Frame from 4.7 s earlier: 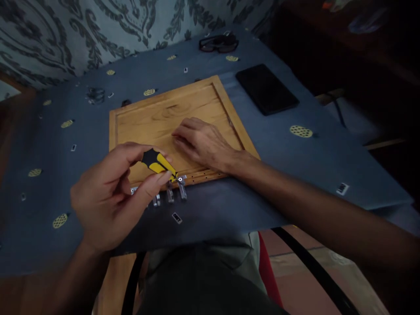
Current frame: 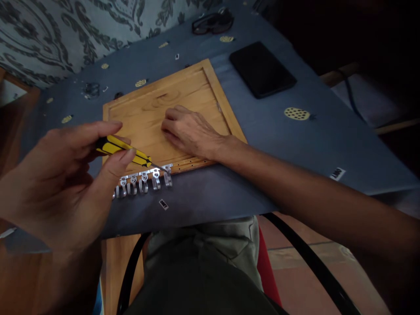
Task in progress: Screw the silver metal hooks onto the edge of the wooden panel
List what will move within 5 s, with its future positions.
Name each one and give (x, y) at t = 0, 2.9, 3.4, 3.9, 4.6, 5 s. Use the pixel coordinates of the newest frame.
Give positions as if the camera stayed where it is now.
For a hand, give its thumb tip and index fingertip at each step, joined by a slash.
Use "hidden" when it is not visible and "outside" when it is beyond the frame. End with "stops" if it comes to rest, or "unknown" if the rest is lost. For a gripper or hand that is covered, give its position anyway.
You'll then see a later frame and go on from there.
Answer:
yellow and black screwdriver: hidden hidden (147, 111) (148, 121) (147, 135) (147, 138)
right hand: (166, 129)/(167, 135) (116, 115)/(120, 132) (125, 122)/(138, 110) (133, 130)/(146, 131) (136, 145)/(150, 144) (138, 150)/(150, 146)

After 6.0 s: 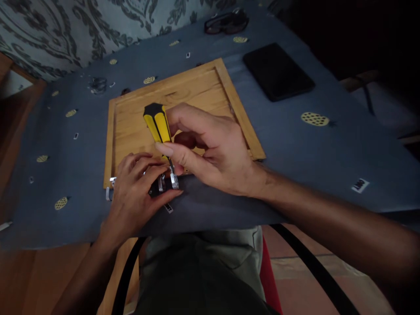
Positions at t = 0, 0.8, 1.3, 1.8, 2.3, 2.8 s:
yellow and black screwdriver: (161, 135) (155, 152) (148, 159) (94, 159) hidden hidden
left hand: (181, 187)/(171, 171) (178, 185)/(168, 167) (177, 186)/(168, 169) (177, 185)/(168, 171) (178, 185)/(169, 170) (173, 180)/(168, 173)
right hand: (150, 147)/(159, 143) (131, 171)/(168, 157) (134, 177)/(140, 163) unknown

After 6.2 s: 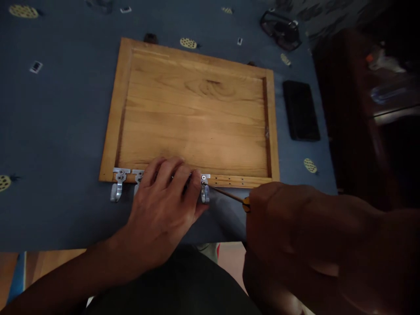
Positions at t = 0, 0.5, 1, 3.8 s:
left hand: (203, 192)/(199, 174) (201, 190)/(199, 174) (221, 208)/(230, 169) unknown

